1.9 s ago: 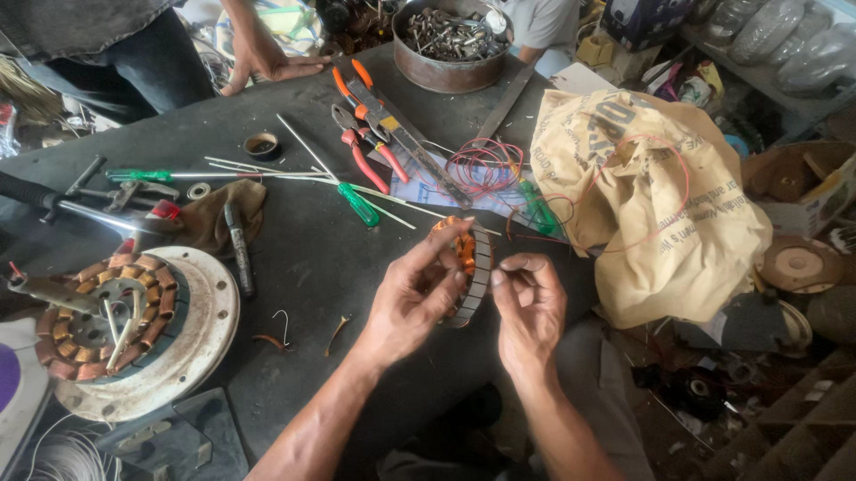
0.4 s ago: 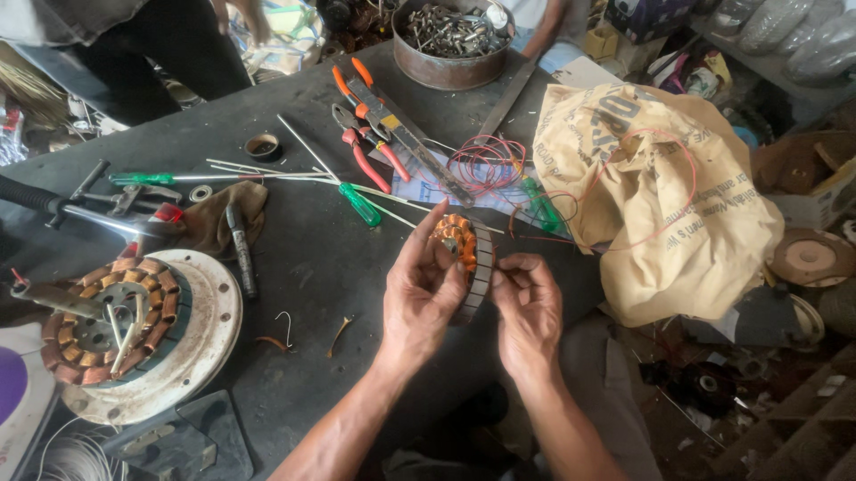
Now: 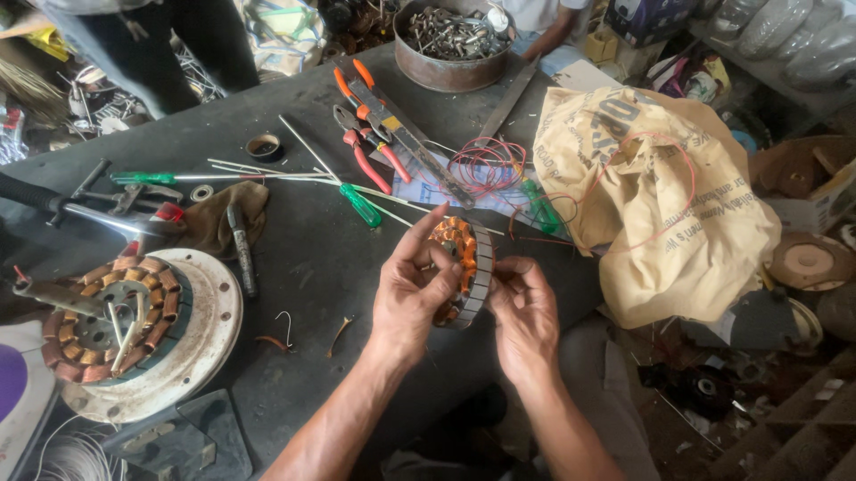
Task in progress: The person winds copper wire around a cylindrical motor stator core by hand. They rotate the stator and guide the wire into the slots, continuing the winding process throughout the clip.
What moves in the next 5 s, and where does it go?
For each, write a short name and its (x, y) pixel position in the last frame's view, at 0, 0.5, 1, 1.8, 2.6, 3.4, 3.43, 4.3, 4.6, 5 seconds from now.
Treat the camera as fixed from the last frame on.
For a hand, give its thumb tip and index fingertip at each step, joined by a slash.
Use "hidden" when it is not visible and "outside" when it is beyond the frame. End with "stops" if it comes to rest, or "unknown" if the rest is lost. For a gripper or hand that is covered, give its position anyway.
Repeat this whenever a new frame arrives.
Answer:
small copper-wound motor stator with shaft: (464, 270) (462, 266) (460, 244) (460, 244) (449, 247) (464, 270) (465, 270) (460, 263) (455, 259) (456, 254)
thin copper wire strand: hidden hidden hidden hidden hidden hidden hidden (436, 245) (414, 235) (412, 234)
left hand: (462, 273)/(444, 207) (411, 248)/(393, 201) (381, 234)/(367, 190) (388, 237)/(382, 189) (415, 235)/(439, 215) (454, 265)/(455, 223) (454, 265)/(455, 223) (427, 242)/(423, 208) (384, 231)/(381, 201) (388, 233)/(384, 207)
right hand: (492, 284)/(498, 267) (497, 281)/(506, 263) (419, 273)/(404, 238) (386, 276)/(377, 261) (415, 274)/(409, 267) (525, 273)/(518, 267) (525, 273)/(517, 267) (503, 261)/(496, 257) (494, 267)/(494, 256) (503, 254)/(504, 234)

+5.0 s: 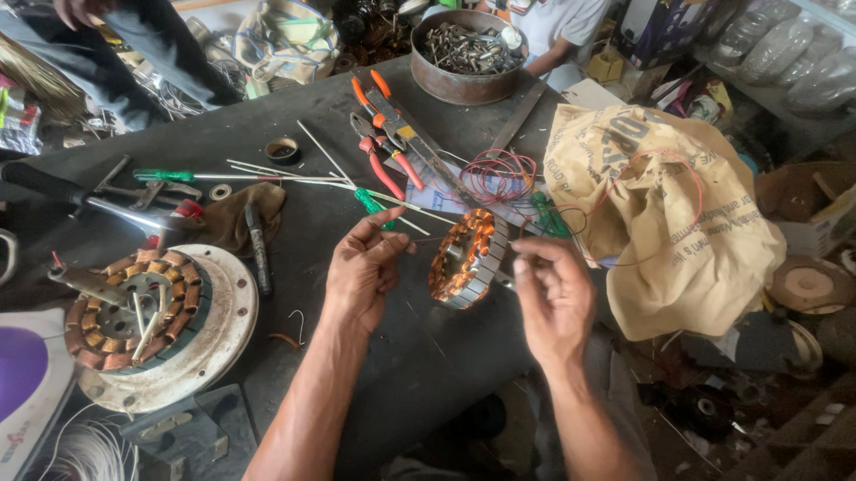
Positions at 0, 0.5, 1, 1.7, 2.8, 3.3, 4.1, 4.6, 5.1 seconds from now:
small copper-wound motor stator with shaft: (469, 259) (480, 236) (480, 252) (479, 271) (477, 277) (475, 277) (481, 301) (497, 346) (516, 376)
left hand: (403, 237)/(400, 212) (409, 248)/(414, 206) (445, 274)/(457, 226) (477, 273)/(481, 228) (472, 273)/(477, 237) (449, 273)/(456, 226) (460, 307)/(446, 249) (481, 359)/(457, 280) (498, 387)/(487, 318)
right hand: (516, 261)/(518, 241) (433, 275)/(423, 250) (441, 290)/(438, 282) (504, 294)/(507, 283) (514, 291)/(524, 274) (509, 290)/(515, 276) (484, 326)/(513, 259) (501, 374)/(515, 320) (561, 383)/(541, 351)

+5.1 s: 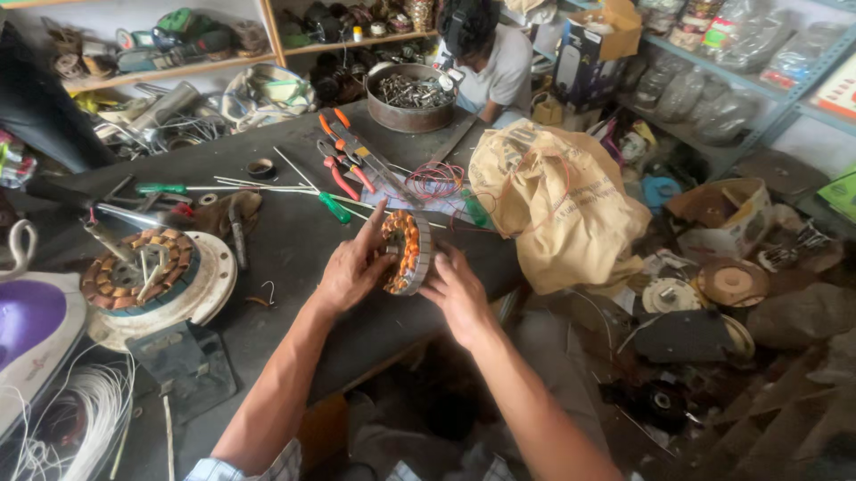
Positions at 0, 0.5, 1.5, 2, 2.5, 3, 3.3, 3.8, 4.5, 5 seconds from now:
small copper-wound motor stator with shaft: (407, 251) (442, 293) (501, 348) (519, 348) (524, 370) (539, 348) (549, 333) (551, 326) (547, 317) (538, 319)
left hand: (391, 260)/(377, 196) (424, 312)/(405, 246) (492, 367)/(472, 300) (503, 369)/(483, 297) (509, 390)/(481, 316) (524, 366)/(500, 293) (537, 347)/(520, 277) (538, 336)/(520, 268) (529, 325)/(509, 264) (483, 336)/(470, 294)
right hand: (443, 257)/(437, 242) (462, 281)/(454, 262) (519, 337)/(508, 323) (543, 344)/(531, 323) (548, 369)/(534, 344) (561, 360)/(547, 335) (571, 344)/(558, 317) (569, 339)/(559, 313) (548, 353)/(558, 307) (535, 354)/(554, 306)

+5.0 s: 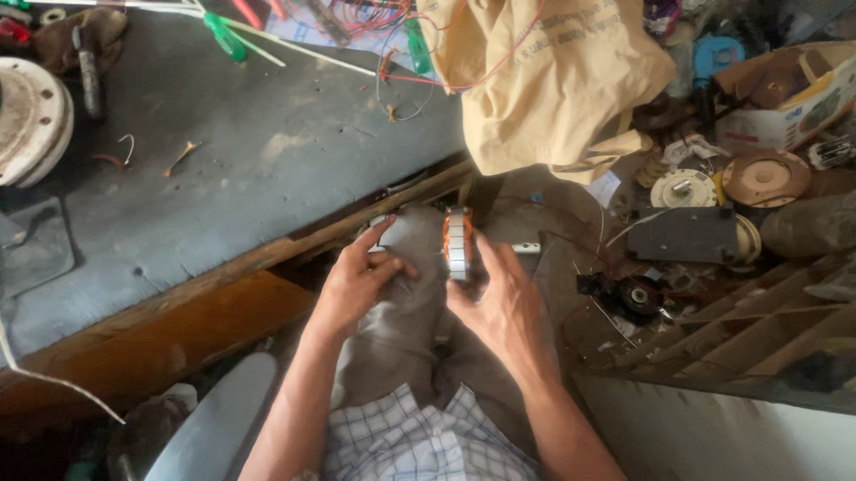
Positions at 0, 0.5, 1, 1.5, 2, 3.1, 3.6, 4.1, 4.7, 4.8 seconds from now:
small copper-wound motor stator with shaft: (457, 247) (443, 257) (434, 261) (444, 250) (433, 252) (420, 255) (420, 257) (420, 260) stops
thin copper wire strand: (428, 258) (415, 261) (411, 255) (408, 256) (399, 257) hidden (429, 238) (426, 245) (413, 238) (412, 237)
left hand: (397, 265)/(392, 218) (384, 262)/(372, 222) (384, 258)/(377, 224) (384, 258)/(377, 222) (375, 269)/(369, 235) (388, 268)/(377, 224) (412, 257)/(408, 201) (403, 267)/(390, 214) (399, 239)/(400, 217) (396, 241)/(396, 218)
right hand: (450, 286)/(478, 233) (449, 284)/(471, 221) (435, 311)/(454, 217) (436, 294)/(459, 195) (425, 299)/(447, 204) (450, 249)/(444, 241) (443, 244)/(441, 232) (439, 249)/(437, 238) (450, 248)/(450, 238) (451, 248)/(451, 238)

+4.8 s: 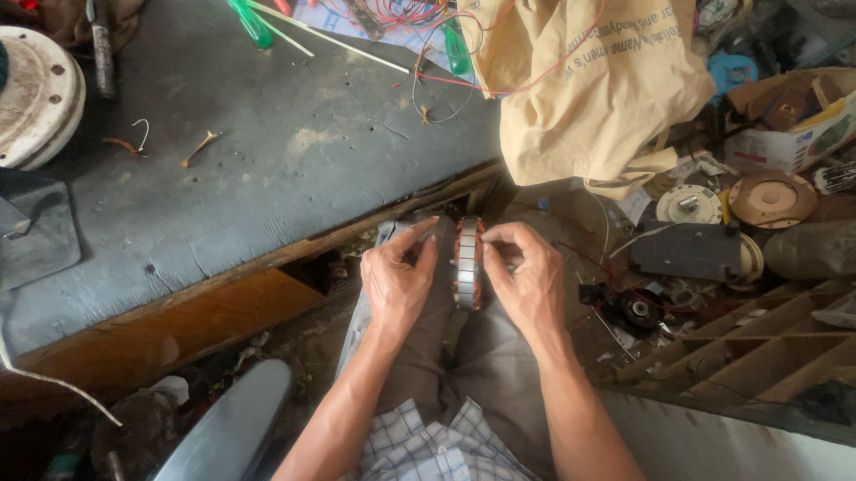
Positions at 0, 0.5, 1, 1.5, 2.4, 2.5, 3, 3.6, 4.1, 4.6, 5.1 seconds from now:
small copper-wound motor stator with shaft: (468, 263) (465, 261) (471, 236) (471, 236) (489, 242) (489, 241) (481, 261) (480, 261) (480, 261) (482, 264) (483, 267)
thin copper wire strand: (448, 234) (447, 238) (400, 271) (417, 276) (463, 276) (465, 277) (482, 246) (478, 243) (467, 241) (464, 249) (459, 250)
left hand: (432, 237)/(433, 212) (420, 250)/(432, 233) (394, 293)/(394, 240) (406, 285)/(418, 220) (455, 260)/(480, 255) (460, 262)/(479, 255) (456, 238)/(470, 241) (454, 230)/(465, 238) (451, 233)/(456, 236) (448, 241)/(456, 243) (443, 245)/(453, 251)
right hand: (488, 247)/(488, 237) (488, 245)/(488, 232) (421, 275)/(414, 256) (437, 284)/(432, 273) (474, 300)/(469, 291) (482, 298)/(475, 289) (513, 257)/(508, 248) (515, 258)/(504, 250) (506, 261)/(503, 245) (503, 264)/(501, 251) (504, 265)/(505, 253)

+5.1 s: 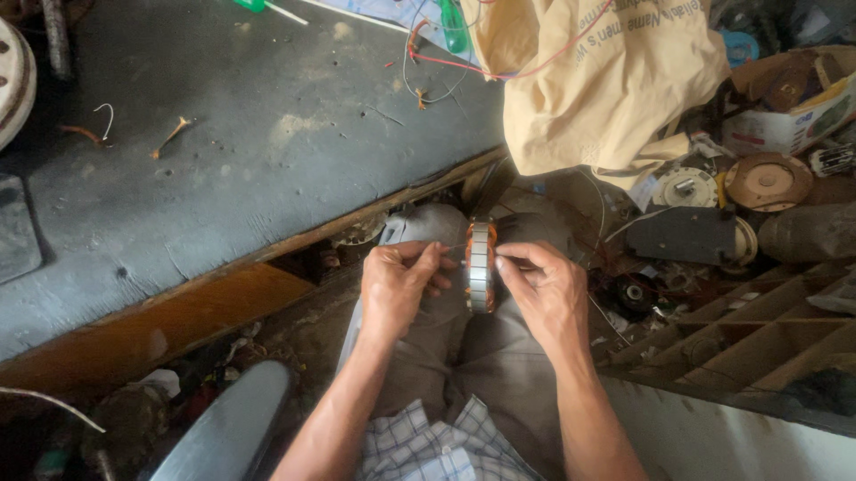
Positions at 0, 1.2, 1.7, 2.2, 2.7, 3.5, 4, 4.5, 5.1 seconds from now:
small copper-wound motor stator with shaft: (480, 266) (476, 242) (476, 242) (472, 266) stops
thin copper wire strand: (455, 249) (389, 259) (430, 275) (464, 250) (467, 244) (459, 238) stops
left hand: (438, 244)/(448, 249) (372, 253)/(387, 263) (429, 264)/(444, 269) (444, 253)/(457, 233) (443, 233)/(458, 226) (440, 230)/(445, 225) stops
right hand: (501, 263)/(502, 250) (414, 279)/(414, 268) (436, 294)/(434, 280) (482, 254)/(475, 250) (498, 263)/(498, 251) (494, 263)/(495, 253) (497, 257)/(500, 255) (495, 249)/(500, 247) (492, 248)/(498, 251)

